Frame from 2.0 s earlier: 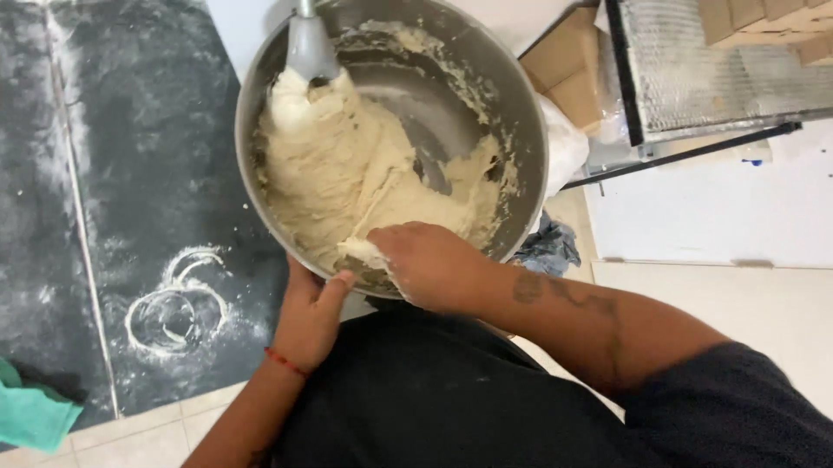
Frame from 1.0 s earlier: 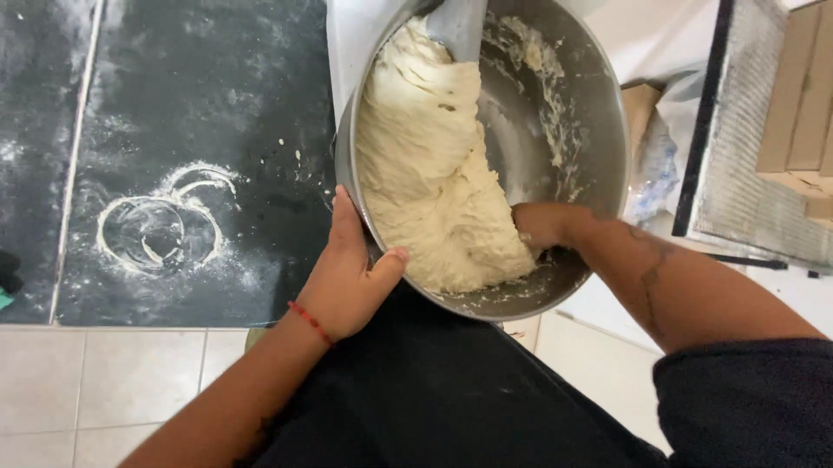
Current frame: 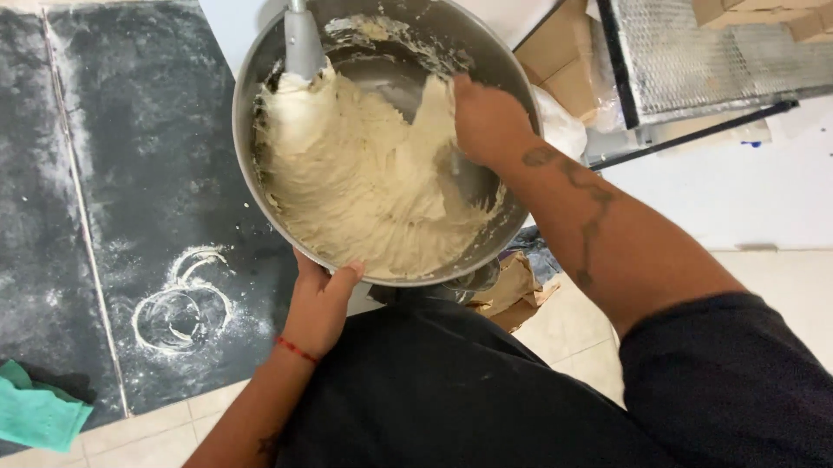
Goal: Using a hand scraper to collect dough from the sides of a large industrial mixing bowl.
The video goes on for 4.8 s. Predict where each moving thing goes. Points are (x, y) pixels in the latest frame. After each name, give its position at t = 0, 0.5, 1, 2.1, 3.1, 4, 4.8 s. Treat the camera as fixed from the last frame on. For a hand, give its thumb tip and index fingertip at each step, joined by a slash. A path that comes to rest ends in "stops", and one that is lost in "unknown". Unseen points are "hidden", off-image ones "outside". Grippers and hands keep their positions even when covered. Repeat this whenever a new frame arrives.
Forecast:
white plastic dough scraper: (439, 110) (398, 166) (355, 225) hidden (496, 107) (461, 192) (476, 167)
mass of pale dough: (364, 182) (384, 190) (352, 163) (371, 191) (402, 183) stops
left hand: (357, 264)/(313, 223) (357, 252)/(286, 225) (379, 267)/(324, 228) (348, 259)/(290, 225) (285, 318)/(276, 300) (382, 328)/(375, 303) (382, 320)/(372, 322)
right hand: (473, 117)/(467, 103) (454, 183)/(459, 178) (379, 241)/(372, 226) (426, 183)/(411, 175) (553, 125)/(561, 126) (481, 184)/(475, 180) (513, 183)/(500, 143)

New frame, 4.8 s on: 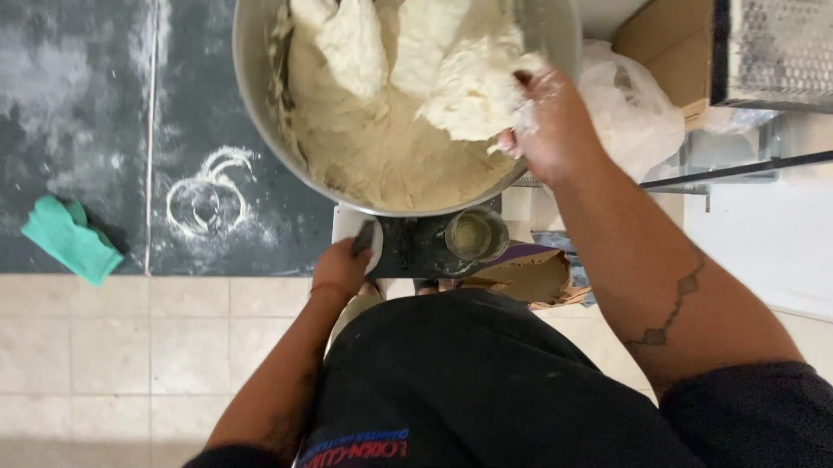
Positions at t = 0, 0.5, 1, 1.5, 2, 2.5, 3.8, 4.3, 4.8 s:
white plastic dough scraper: (475, 94) (452, 104) (431, 100) (438, 112) (446, 114) (434, 116) (424, 109) (442, 109) (442, 115)
dark metal scraper: (364, 237) (347, 197) (432, 161) (396, 102) (356, 85) (391, 113) (311, 91) (387, 104) (383, 82)
left hand: (367, 252)/(361, 254) (358, 214)/(327, 199) (431, 161)/(421, 162) (399, 111)/(381, 110) (361, 99)/(343, 93) (387, 119)/(383, 117) (302, 106)/(287, 103) (384, 112)/(372, 118) (382, 89)/(364, 96)
right hand: (512, 119)/(511, 72) (478, 87)/(469, 109) (462, 94)/(457, 93) (448, 108)/(437, 99) (472, 103)/(451, 100) (450, 91)/(453, 106) (446, 98)/(464, 104) (460, 94)/(458, 109) (480, 104)/(474, 118)

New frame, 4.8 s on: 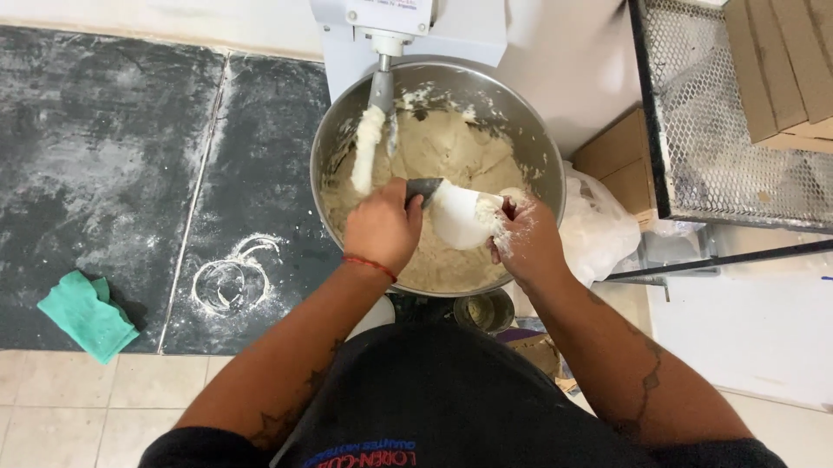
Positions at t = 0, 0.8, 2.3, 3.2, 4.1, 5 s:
white plastic dough scraper: (465, 217) (457, 224) (484, 229) (492, 228) (491, 224) (487, 237)
dark metal scraper: (422, 191) (424, 186) (438, 219) (460, 218) (448, 218) (461, 190)
left hand: (421, 196)/(405, 200) (424, 200)/(409, 200) (435, 224)/(422, 220) (457, 226)/(439, 223) (448, 226)/(431, 227) (455, 199)/(444, 193)
right hand: (494, 210)/(490, 220) (487, 210)/(482, 214) (505, 255)/(495, 247) (506, 250)/(496, 243) (509, 247)/(497, 239) (519, 256)/(510, 246)

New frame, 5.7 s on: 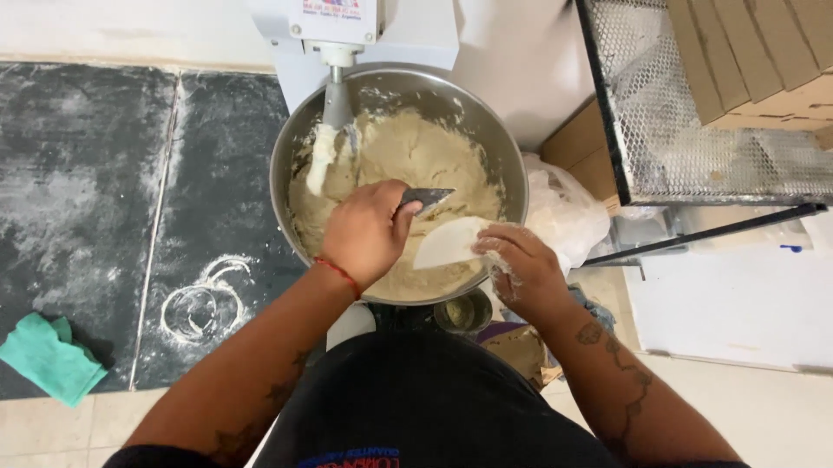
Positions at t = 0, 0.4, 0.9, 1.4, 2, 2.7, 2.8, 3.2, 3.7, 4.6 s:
white plastic dough scraper: (452, 243) (450, 244) (454, 246) (457, 233) (424, 245) (451, 211) (459, 186) (472, 213) (457, 351) (371, 333)
dark metal scraper: (424, 199) (431, 189) (417, 189) (405, 228) (388, 248) (310, 292) (289, 300) (293, 334) (277, 378) (161, 442)
left hand: (421, 207)/(409, 201) (420, 205)/(414, 197) (414, 200)/(403, 193) (390, 231)/(397, 233) (384, 249)/(381, 253) (268, 310)/(294, 302) (254, 324)/(277, 314) (272, 344)/(287, 334) (257, 382)/(268, 379) (148, 456)/(152, 448)
right hand: (487, 253)/(478, 248) (486, 256)/(475, 251) (490, 254)/(486, 251) (502, 244)/(496, 236) (471, 254)/(456, 248) (471, 186)/(477, 189) (487, 174)/(491, 177) (514, 191)/(504, 185) (492, 339)/(487, 333) (397, 352)/(388, 321)

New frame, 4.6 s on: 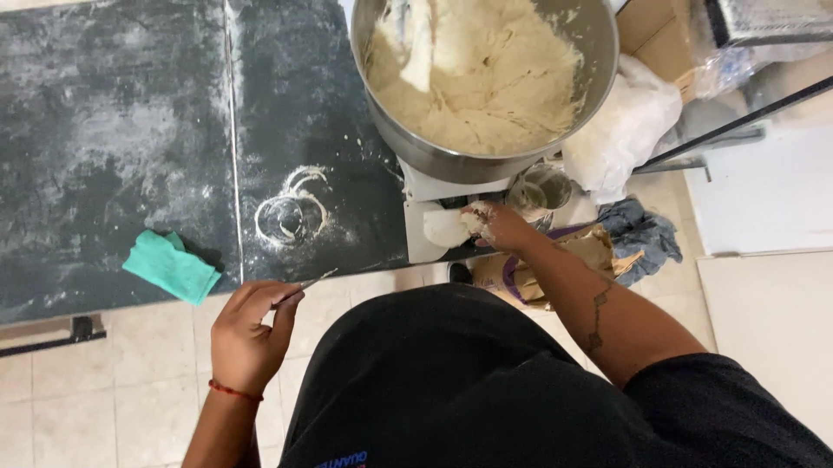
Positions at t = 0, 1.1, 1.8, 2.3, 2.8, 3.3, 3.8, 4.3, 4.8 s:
white plastic dough scraper: (446, 227) (467, 208) stops
dark metal scraper: (305, 286) (496, 100) (517, 40) (514, 59) (517, 68) (504, 73) (494, 77) (489, 73) (490, 81)
left hand: (296, 297)/(298, 290) (511, 90)/(495, 101) (507, 52)/(501, 60) (510, 66)/(501, 76) (511, 74)/(503, 86) (500, 83)/(487, 97) (489, 88)/(476, 100) (485, 85)/(475, 97) (489, 90)/(474, 96)
right hand: (475, 240)/(463, 213) (495, 28)/(470, 55) (503, 54)/(481, 86) (501, 61)/(499, 51) (515, 64)/(506, 48) (507, 70)/(494, 61) (497, 75)/(490, 65) (501, 70)/(498, 53) (492, 85)/(505, 7)

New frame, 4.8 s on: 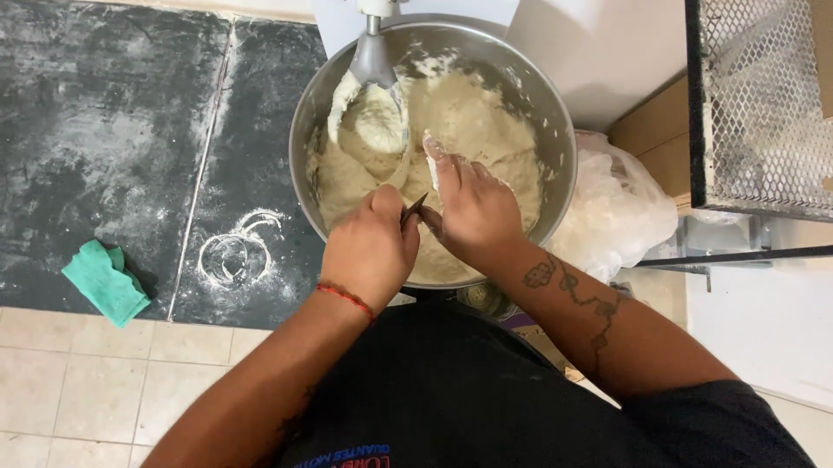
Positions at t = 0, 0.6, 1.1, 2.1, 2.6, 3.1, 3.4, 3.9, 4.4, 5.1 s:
dark metal scraper: (413, 211) (418, 204) (419, 209) (408, 199) (417, 196) (427, 208) (434, 205) (414, 203) (421, 220) (417, 183)
left hand: (411, 219)/(391, 224) (416, 218)/(395, 222) (419, 215)/(398, 222) (404, 206)/(375, 207) (413, 208)/(386, 205) (422, 220)/(403, 224) (424, 221)/(409, 224) (411, 208)/(387, 203) (408, 221)/(405, 216) (410, 187)/(402, 181)
right hand: (420, 211)/(438, 145) (442, 190)/(465, 149) (437, 187)/(431, 190) (431, 207)/(437, 199) (440, 203)/(472, 150) (444, 198)/(468, 155) (444, 195)/(464, 155) (452, 193)/(482, 138) (453, 193)/(459, 161) (551, 131)/(474, 153)

